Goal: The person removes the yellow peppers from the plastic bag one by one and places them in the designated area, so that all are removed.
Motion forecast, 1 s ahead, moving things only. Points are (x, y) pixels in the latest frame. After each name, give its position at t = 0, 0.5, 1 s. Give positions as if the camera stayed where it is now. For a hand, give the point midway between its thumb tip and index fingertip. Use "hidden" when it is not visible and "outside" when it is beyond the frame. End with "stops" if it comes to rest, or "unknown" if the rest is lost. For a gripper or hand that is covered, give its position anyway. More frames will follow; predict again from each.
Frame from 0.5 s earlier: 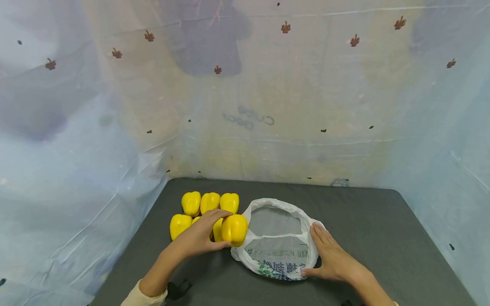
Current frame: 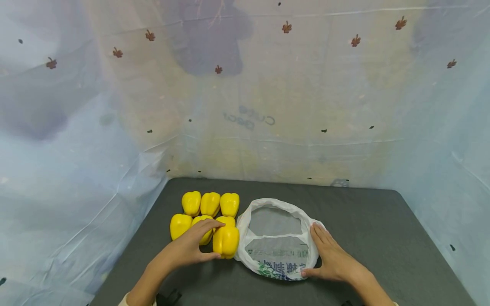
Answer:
yellow bell pepper: (226, 241) (221, 253) (219, 259)
left hand: (220, 242) (216, 254) (214, 260)

